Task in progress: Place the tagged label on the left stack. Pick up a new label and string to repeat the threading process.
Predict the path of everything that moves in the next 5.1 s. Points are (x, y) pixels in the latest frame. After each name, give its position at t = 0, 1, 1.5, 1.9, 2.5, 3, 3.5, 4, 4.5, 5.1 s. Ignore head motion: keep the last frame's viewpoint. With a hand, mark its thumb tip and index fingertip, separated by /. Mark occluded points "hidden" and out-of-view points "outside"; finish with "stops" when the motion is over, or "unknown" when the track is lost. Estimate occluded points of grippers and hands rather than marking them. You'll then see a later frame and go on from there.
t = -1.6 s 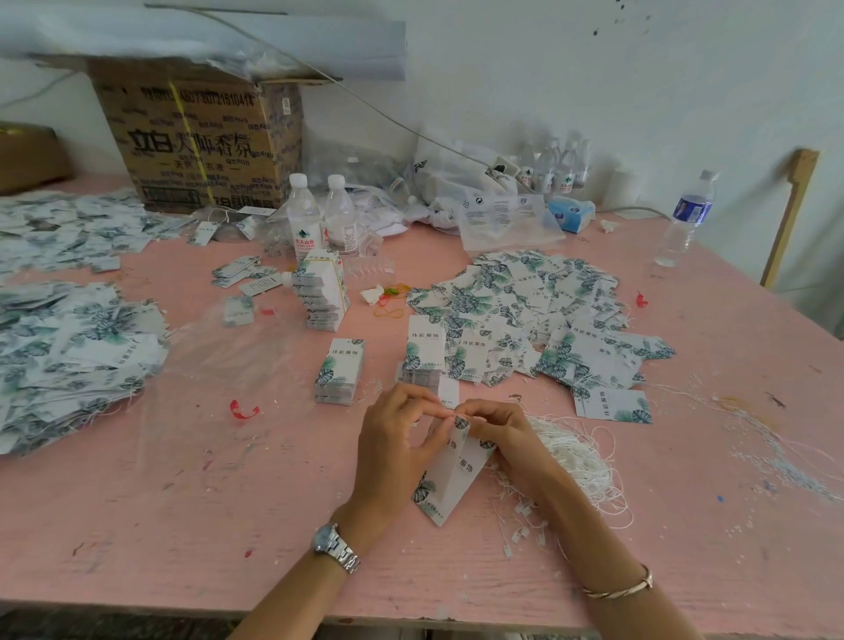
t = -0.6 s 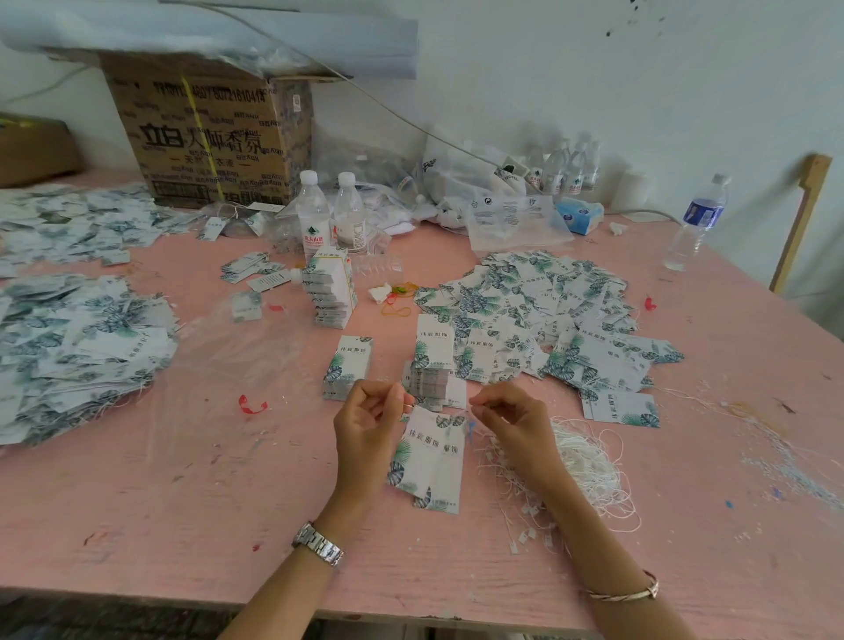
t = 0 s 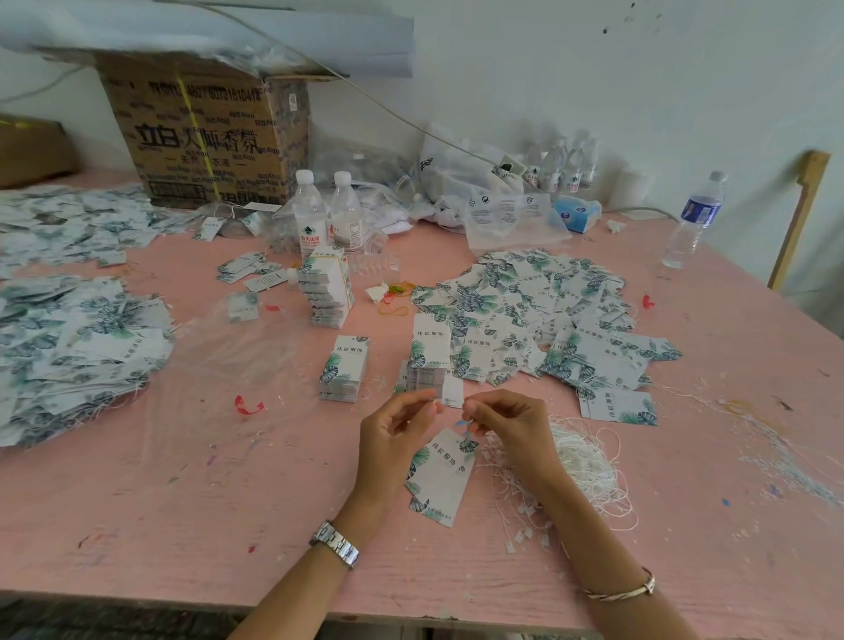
left hand: (433, 406)/(435, 394) (446, 422)/(446, 416) (447, 425)/(447, 422) (449, 425)/(449, 424) (452, 430)/(452, 435) (450, 435)/(450, 439) (447, 434)/(448, 439) (448, 433)/(449, 440) (452, 421)/(454, 419) (446, 422)/(451, 415)
right hand: (468, 405)/(465, 403) (458, 412)/(451, 417) (452, 416)/(448, 419) (451, 416)/(447, 420) (453, 420)/(452, 430) (448, 422)/(448, 435) (447, 424)/(447, 436) (447, 424)/(445, 434) (452, 414)/(449, 423) (454, 412)/(450, 419)

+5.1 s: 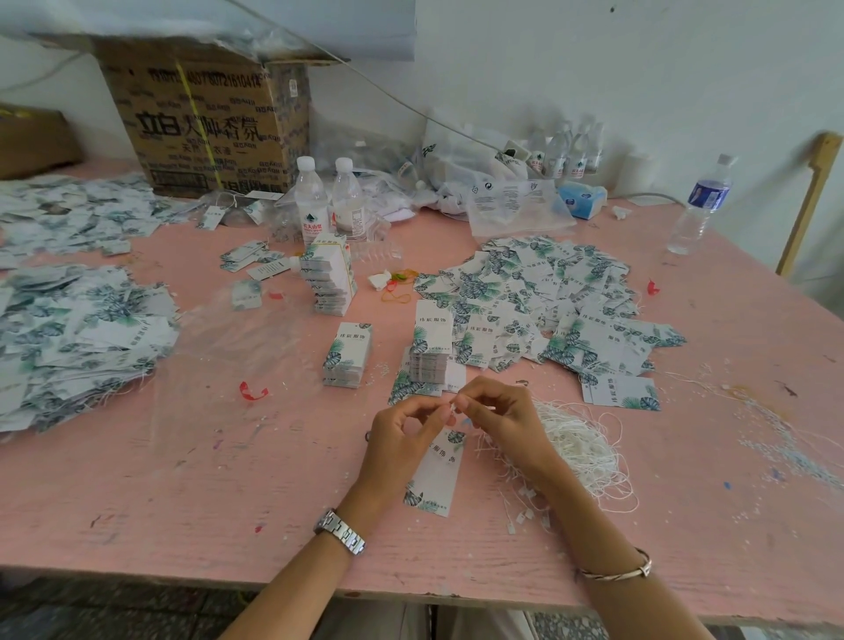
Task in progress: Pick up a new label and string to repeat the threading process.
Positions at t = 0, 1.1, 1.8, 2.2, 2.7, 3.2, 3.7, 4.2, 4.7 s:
leaf-print paper tag pair with string: (437, 471) (436, 470) (430, 474) (430, 473) (438, 452) (432, 428) (425, 421) (470, 393) (624, 360)
left hand: (448, 407)/(453, 400) (440, 412)/(442, 418) (442, 399)/(448, 412) (430, 396)/(442, 400) (425, 397)/(442, 399) (419, 395)/(424, 386) (408, 390)/(409, 387) (423, 394)/(424, 395) (427, 399)/(431, 404)
right hand: (456, 397)/(452, 404) (444, 409)/(445, 416) (454, 396)/(451, 410) (456, 389)/(454, 408) (483, 354)/(474, 364) (471, 381)/(465, 382) (438, 422)/(451, 403) (499, 395)/(493, 393) (645, 358)/(636, 359)

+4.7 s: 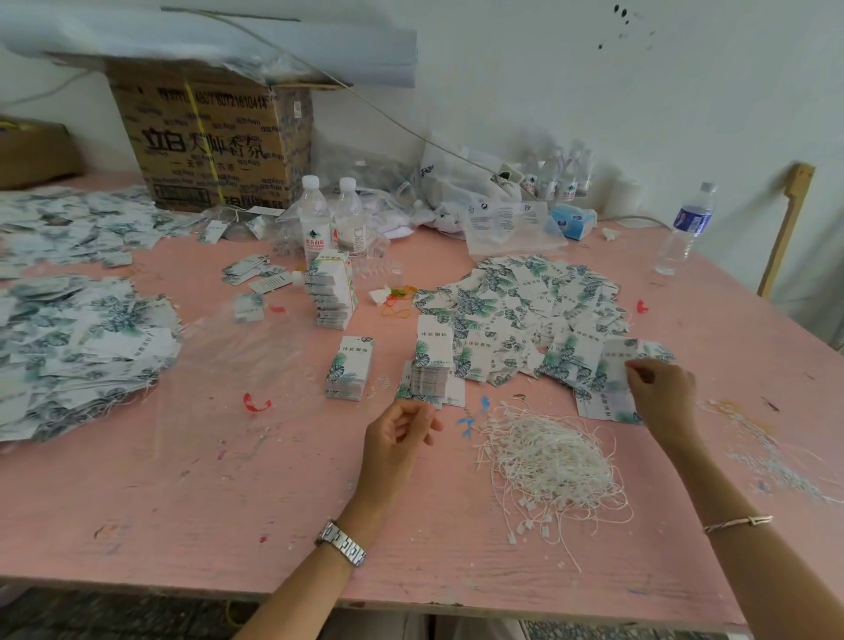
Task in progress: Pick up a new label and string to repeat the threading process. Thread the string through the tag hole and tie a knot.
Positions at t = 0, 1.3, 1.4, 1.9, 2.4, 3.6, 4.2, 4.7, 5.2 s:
large leaf-print paper tag: hidden hidden hidden hidden hidden hidden (435, 341) (436, 343) (471, 391)
thin white string: hidden (445, 414) (443, 417) (465, 426) (529, 384) (450, 422) (458, 414) (464, 412) (494, 385)
left hand: (429, 411)/(433, 416) (444, 415)/(449, 406) (449, 417)/(451, 413) (438, 421)/(438, 431) (433, 416)/(434, 428) (449, 427)/(453, 413) (435, 405)/(435, 393) (414, 376)/(427, 358) (463, 408)/(460, 409)
right hand: (637, 374)/(628, 374) (441, 417)/(440, 419) (440, 421)/(439, 423) (495, 427)/(493, 429) (534, 383)/(532, 387) (449, 418)/(453, 432) (459, 412)/(460, 418) (463, 411)/(465, 417) (488, 381)/(489, 391)

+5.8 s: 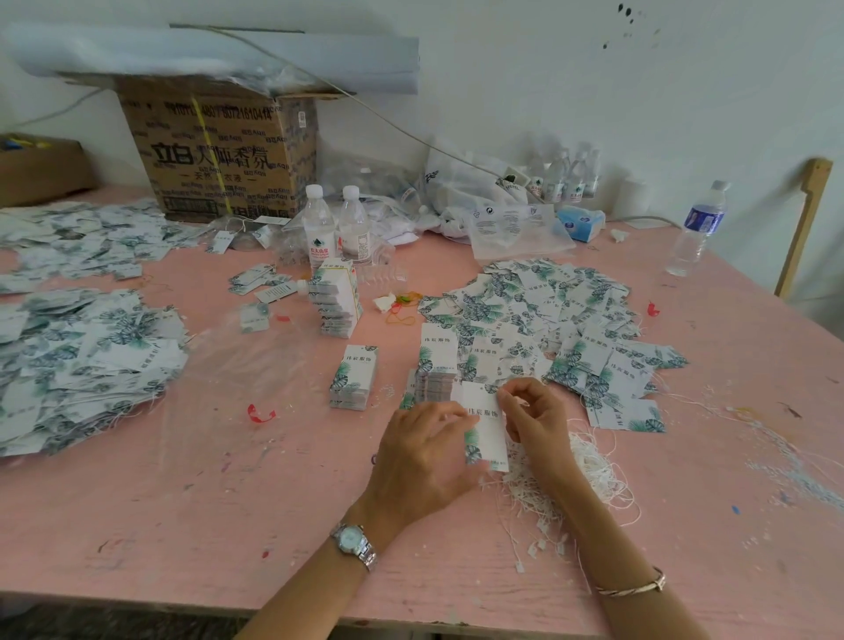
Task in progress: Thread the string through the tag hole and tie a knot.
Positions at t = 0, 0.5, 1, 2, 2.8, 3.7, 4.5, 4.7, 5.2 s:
large leaf-print paper tag: (483, 426) (458, 453) (456, 466) (461, 475) (461, 477) (463, 476) (464, 473) (465, 469) (468, 476)
small leaf-print paper tag: (355, 367) (355, 367) (355, 367) (355, 367) (355, 367) (351, 362) (396, 373) (440, 424) (448, 446)
thin white string: (497, 393) (455, 407) (455, 414) (453, 412) (456, 422) (456, 419) (459, 415) (470, 408) (472, 417)
left hand: (485, 449)/(473, 413) (440, 414)/(435, 405) (449, 419)/(447, 414) (452, 417)/(448, 420) (403, 379)/(400, 374) (340, 352)/(336, 364) (384, 369)/(382, 382) (426, 417)/(429, 424) (435, 438)/(434, 447)
right hand: (500, 392)/(500, 397) (474, 409)/(474, 415) (463, 426)/(457, 425) (464, 406)/(447, 410) (458, 426)/(457, 427) (459, 424)/(457, 426) (462, 418)/(461, 423) (468, 414)/(464, 417) (471, 427)/(462, 420)

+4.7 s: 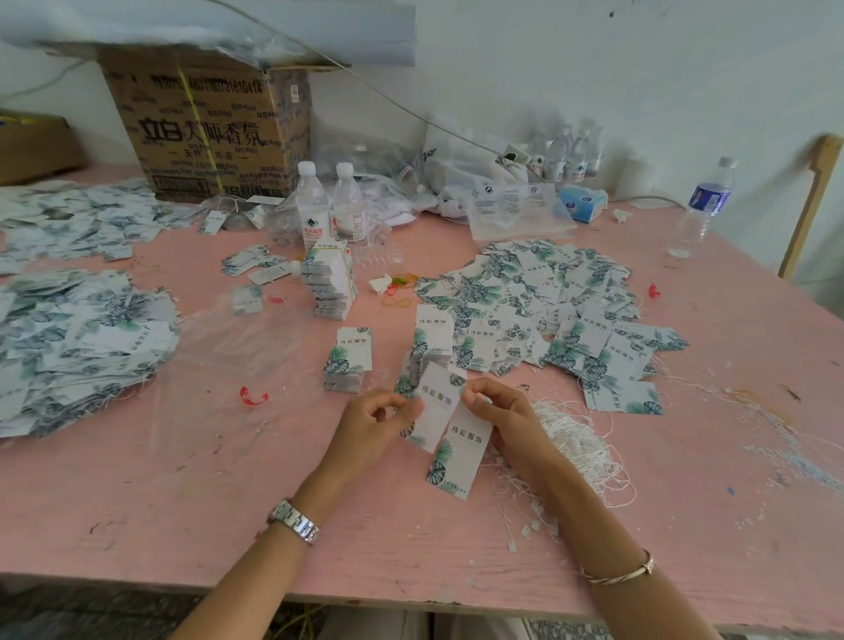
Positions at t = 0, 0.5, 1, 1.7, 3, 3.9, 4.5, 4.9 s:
large leaf-print paper tag: (459, 451) (462, 458) (459, 461) (457, 473) (437, 465) (440, 473) stops
small leaf-print paper tag: (434, 406) (443, 429) (443, 430) (434, 447) (411, 443) (419, 452) (417, 459) (417, 459)
thin white string: (466, 391) (467, 400) (464, 401) (444, 406) (437, 398) (443, 406) stops
left hand: (420, 399)/(424, 406) (430, 420)/(428, 430) (437, 425)/(425, 417) (440, 407)/(435, 406) (414, 393)/(418, 382) (436, 407)/(436, 403) (441, 411)/(442, 410) (440, 413)/(439, 412)
right hand: (463, 396)/(459, 399) (466, 409)/(457, 402) (461, 407)/(455, 401) (452, 407)/(447, 411) (469, 402)/(454, 381) (458, 401)/(451, 392) (451, 406)/(449, 407) (450, 407)/(448, 409)

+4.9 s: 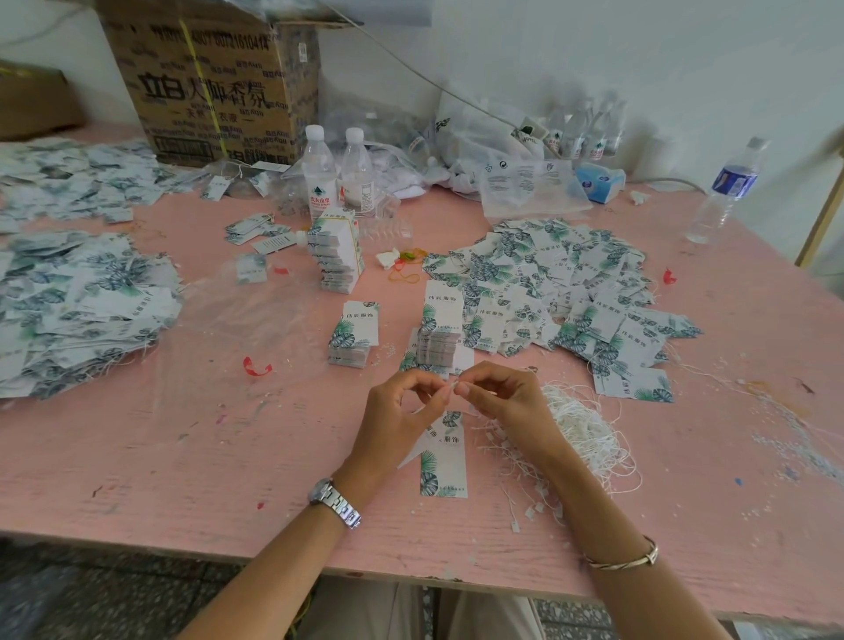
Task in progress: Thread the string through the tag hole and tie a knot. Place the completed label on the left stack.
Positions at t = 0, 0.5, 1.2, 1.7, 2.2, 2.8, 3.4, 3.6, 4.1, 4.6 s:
large leaf-print paper tag: (443, 458) (443, 457) (444, 458) (444, 459) (443, 459) (443, 465) (467, 457) (470, 453) (455, 414) (534, 330)
small leaf-print paper tag: (423, 437) (426, 435) (429, 434) (433, 436) (423, 438) (427, 437) (451, 430) (452, 428) (442, 400) (530, 327)
thin white string: (451, 383) (455, 387) (458, 403) (458, 407) (451, 393) (464, 382) (490, 364) (487, 366) hidden hidden
left hand: (447, 392)/(446, 391) (450, 395)/(451, 392) (461, 405)/(452, 409) (460, 408)/(452, 410) (450, 391)/(446, 391) (425, 375)/(446, 382) (453, 409)/(459, 393) (452, 409)/(455, 393) (429, 381)/(427, 373) (436, 386)/(433, 376)
right hand: (458, 386)/(456, 388) (458, 389)/(456, 393) (454, 399)/(460, 407) (456, 406)/(460, 410) (451, 392)/(450, 401) (465, 377)/(469, 389) (494, 345)/(490, 351) (493, 352)/(488, 360) (453, 403)/(466, 384) (548, 339)/(554, 328)

